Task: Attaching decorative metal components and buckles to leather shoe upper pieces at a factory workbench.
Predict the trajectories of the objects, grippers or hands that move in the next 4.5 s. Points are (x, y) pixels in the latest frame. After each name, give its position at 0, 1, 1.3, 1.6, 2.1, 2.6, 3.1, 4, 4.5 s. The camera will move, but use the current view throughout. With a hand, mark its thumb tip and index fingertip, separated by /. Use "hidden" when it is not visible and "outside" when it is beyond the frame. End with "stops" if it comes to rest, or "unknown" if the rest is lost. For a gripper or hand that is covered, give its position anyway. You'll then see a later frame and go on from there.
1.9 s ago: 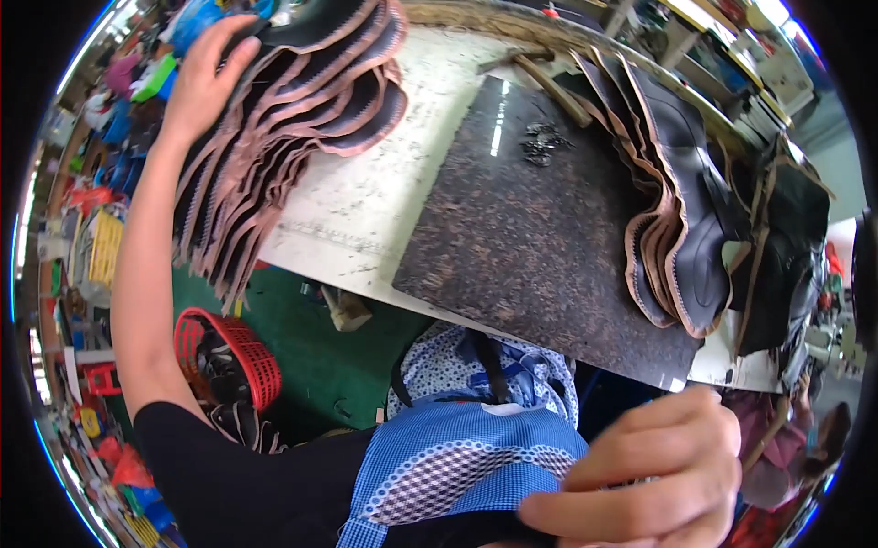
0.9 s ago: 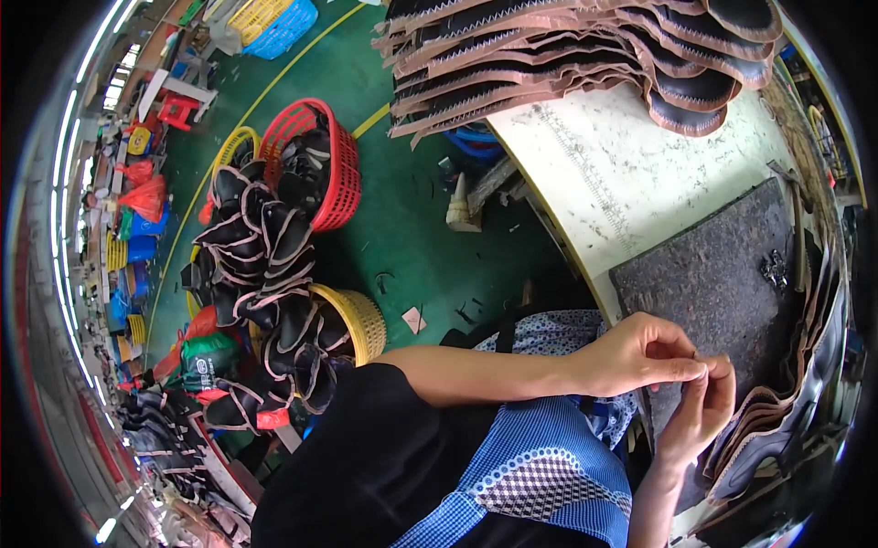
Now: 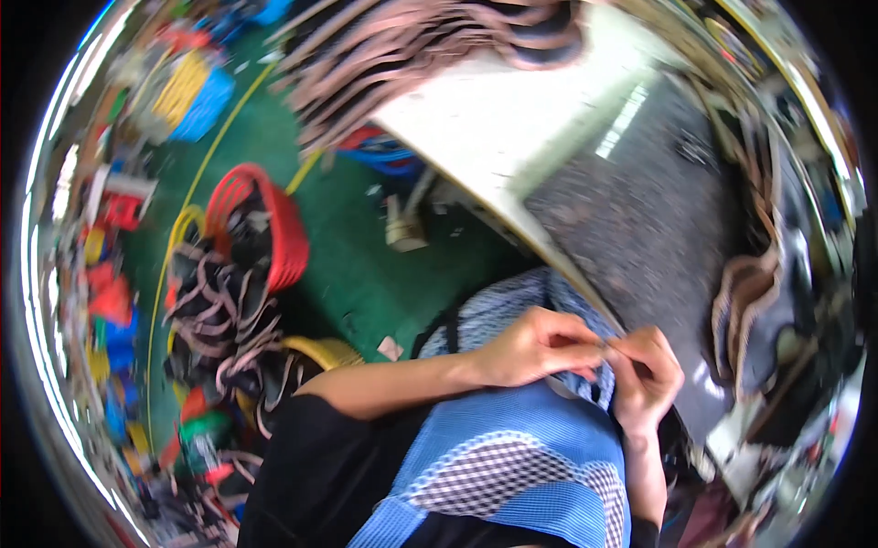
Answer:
black leather shoe upper with tan trim: (787, 253) (787, 253) (787, 253) (787, 253) (787, 253) (787, 253) (765, 277) (701, 349) (681, 355)
small metal buckle ornament: (605, 348) (622, 328) (646, 330) (652, 326) (656, 328) (688, 332) (745, 332) (714, 368) (683, 366)
left hand: (599, 355)/(605, 356) (610, 304)/(614, 321) (634, 332)/(635, 329) (645, 320)/(647, 321) (644, 315)/(662, 312) (674, 342)/(687, 331) (777, 244)/(803, 263) (704, 361)/(713, 341) (682, 372)/(692, 349)
right hand: (607, 352)/(612, 345) (639, 338)/(623, 336) (668, 328)/(652, 331) (638, 342)/(664, 320) (663, 337)/(671, 318) (685, 353)/(702, 344) (748, 343)/(747, 341) (712, 380)/(722, 373) (685, 379)/(683, 375)

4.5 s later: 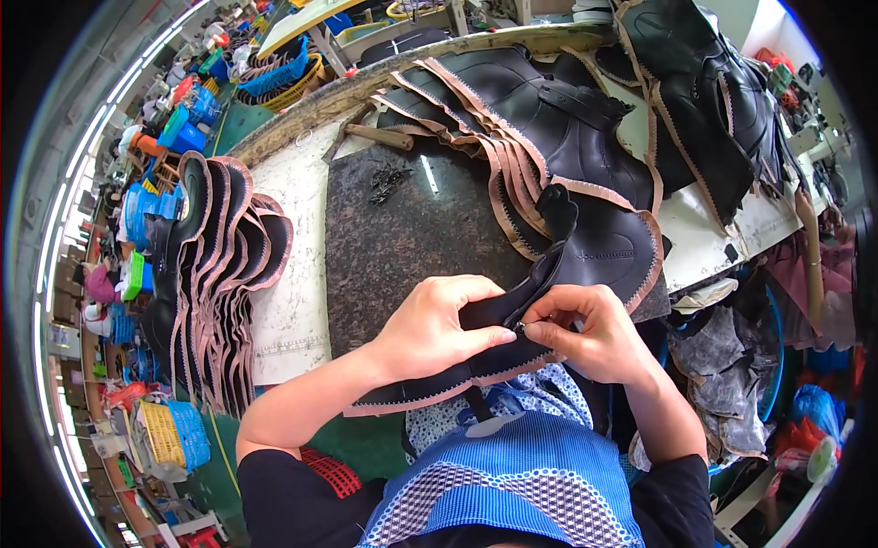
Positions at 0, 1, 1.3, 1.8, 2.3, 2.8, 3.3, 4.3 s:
black leather shoe upper with tan trim: (519, 315) (537, 323) (537, 325) (533, 332) (526, 332) (521, 334) (529, 326) (462, 231)
small metal buckle ornament: (520, 326) (521, 348) (522, 350) (510, 364) (508, 362) (506, 362) hidden hidden
left hand: (510, 339)/(505, 311) (517, 364)/(514, 346) (517, 364)/(513, 349) (511, 370)/(512, 348) (501, 370)/(501, 353) (496, 372)/(493, 356) (495, 369)/(500, 343) (441, 272)/(474, 238)
right hand: (531, 331)/(532, 327) (535, 348)/(545, 328) (536, 347)/(545, 334) (537, 350)/(538, 332) (527, 360)/(529, 340) (528, 357)/(524, 340) (540, 354)/(538, 341) (548, 265)/(524, 225)

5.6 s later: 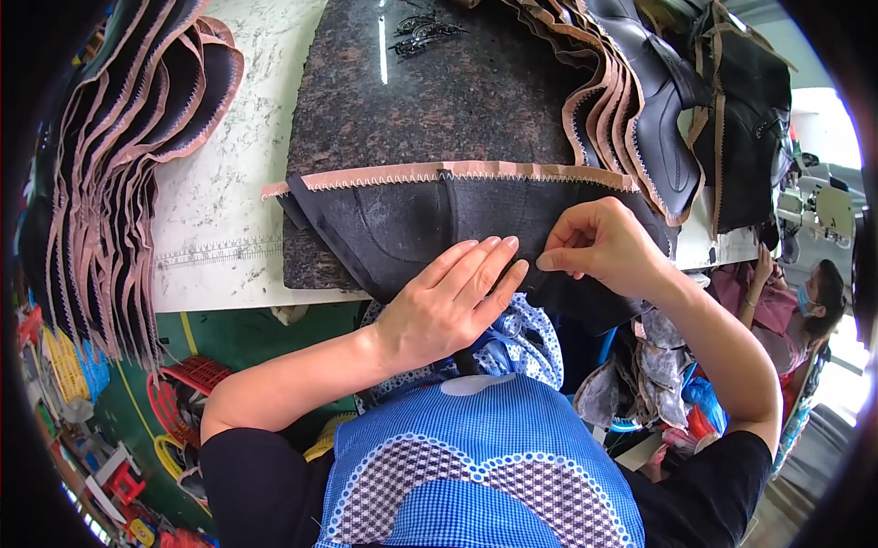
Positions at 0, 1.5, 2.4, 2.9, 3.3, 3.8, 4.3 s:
black leather shoe upper with tan trim: (501, 219) (493, 212) (544, 204) (49, 171) hidden hidden hidden
small metal buckle ornament: hidden hidden hidden hidden (414, 41) (413, 5) (425, 124)
left hand: (485, 296)/(518, 264) (479, 305)/(505, 276) (508, 226)/(494, 219) unknown
right hand: (544, 265)/(555, 263) (519, 247)/(537, 241) (723, 106)/(712, 104) (622, 122)/(619, 132) (433, 49)/(423, 31) (429, 11)/(427, 1) (444, 136)/(435, 82)

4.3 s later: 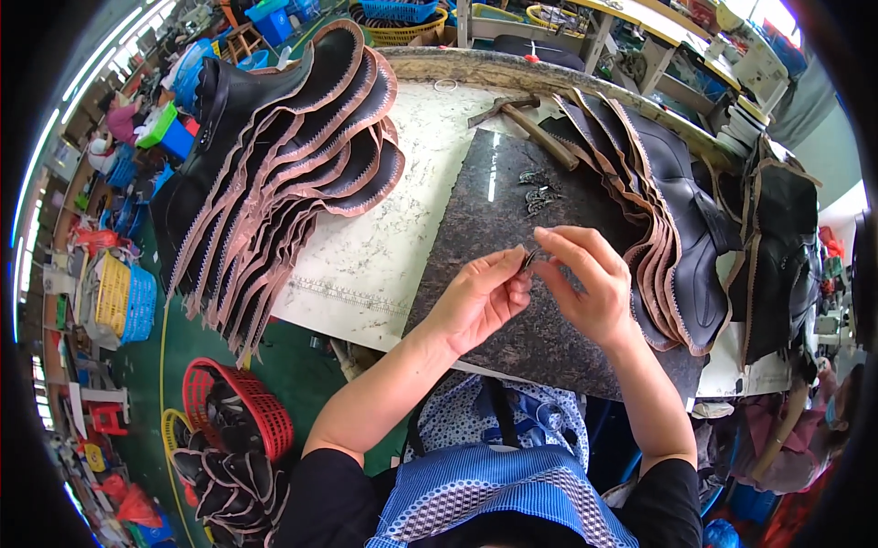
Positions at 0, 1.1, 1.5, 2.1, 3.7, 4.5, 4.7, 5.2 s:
black leather shoe upper with tan trim: (683, 223) (683, 223) (683, 223) (671, 230) (609, 370) (601, 374) (604, 375) (610, 393)
small metal buckle ornament: (530, 259) (601, 353) (621, 379) (678, 293) (608, 377) (593, 385) (597, 390) (600, 405)
left hand: (513, 250)/(522, 260) (590, 371)/(601, 349) (611, 383)/(616, 372) (656, 193)/(692, 182) (608, 387)/(605, 364) (592, 399)/(594, 378) (594, 398)/(594, 381) (593, 420)/(599, 395)
right hand: (539, 269)/(542, 236) (606, 346)/(600, 338) (633, 369)/(619, 365) (684, 301)/(682, 297) (612, 384)/(608, 378) (598, 392)/(599, 387) (602, 396)/(604, 386) (609, 410)/(613, 399)

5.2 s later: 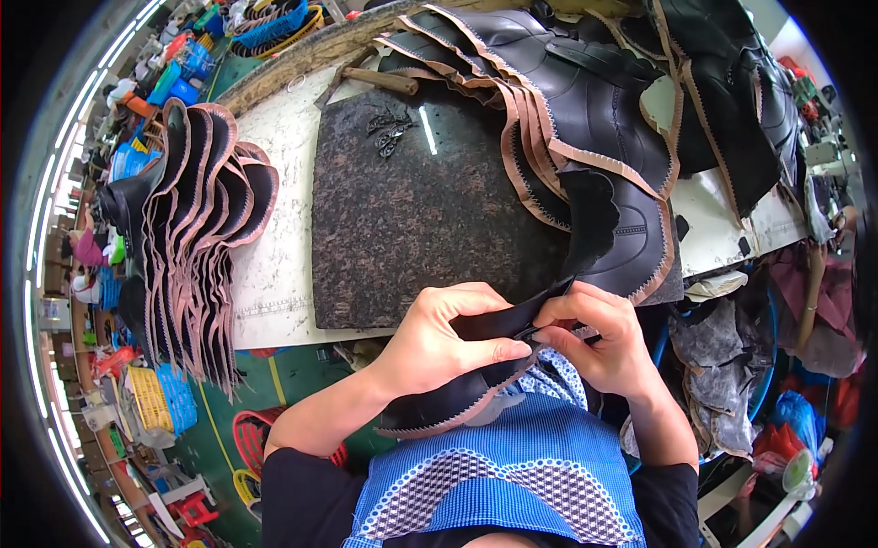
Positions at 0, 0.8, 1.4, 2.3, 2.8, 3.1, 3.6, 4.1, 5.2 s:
black leather shoe upper with tan trim: (532, 315) (534, 288) (545, 290) (532, 288) (529, 289) (520, 304) (510, 335) (514, 340) (453, 260)
small metal buckle ornament: (528, 333) (525, 315) (530, 322) (523, 332) (515, 334) (507, 326) hidden hidden hidden
left hand: (521, 354)/(523, 321) (514, 335)/(510, 312) (511, 347)/(508, 329) (506, 352)/(508, 330) (503, 342)/(491, 341) (490, 344)/(479, 336) (487, 348)/(501, 328) (488, 372)/(504, 356) (461, 323)/(473, 291)
right hand: (546, 334)/(542, 321) (534, 320)/(548, 296) (547, 324)/(554, 314) (531, 324)/(531, 322) (516, 319)/(521, 326) (542, 333)/(542, 280) (554, 343)/(541, 323) (563, 367)/(536, 345) (506, 280)/(512, 269)

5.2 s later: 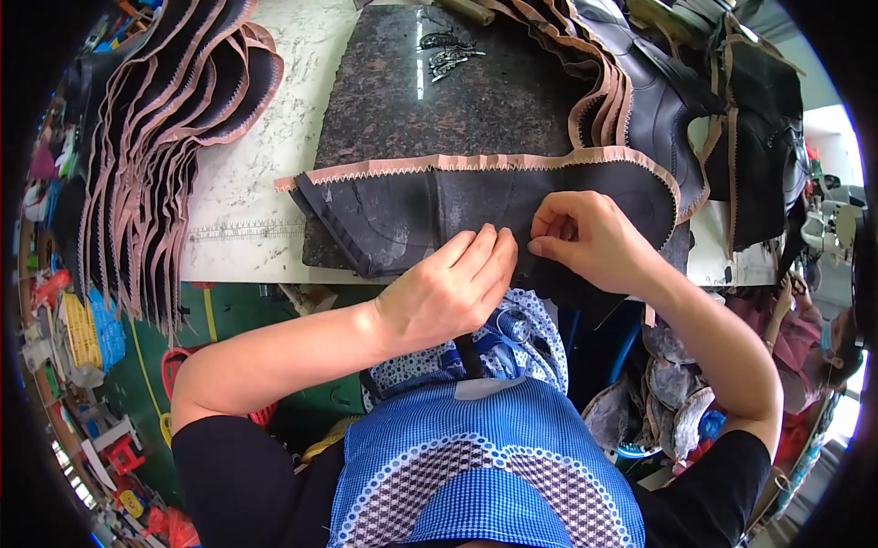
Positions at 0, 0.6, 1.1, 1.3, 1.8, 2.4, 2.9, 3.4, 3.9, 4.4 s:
black leather shoe upper with tan trim: (508, 212) (506, 212) (504, 211) (504, 210) (506, 213) (496, 208) (489, 196) (535, 223) (100, 119) (83, 80)
left hand: (481, 283)/(503, 250) (485, 287)/(509, 256) (484, 285)/(509, 256) (479, 288)/(500, 272) (468, 295)/(501, 266) (476, 302)/(499, 265) (477, 296)/(503, 254) (490, 217)/(476, 203) (81, 141)/(74, 154) (197, 135)/(193, 107)
right hand: (540, 247)/(547, 237) (539, 249)/(548, 245) (531, 248)/(548, 248) (531, 248)/(556, 246) (533, 259)/(554, 242) (511, 244)/(530, 236) (507, 242)/(537, 228) (707, 76)/(695, 82) (583, 98)/(579, 95) (497, 50)/(499, 47)

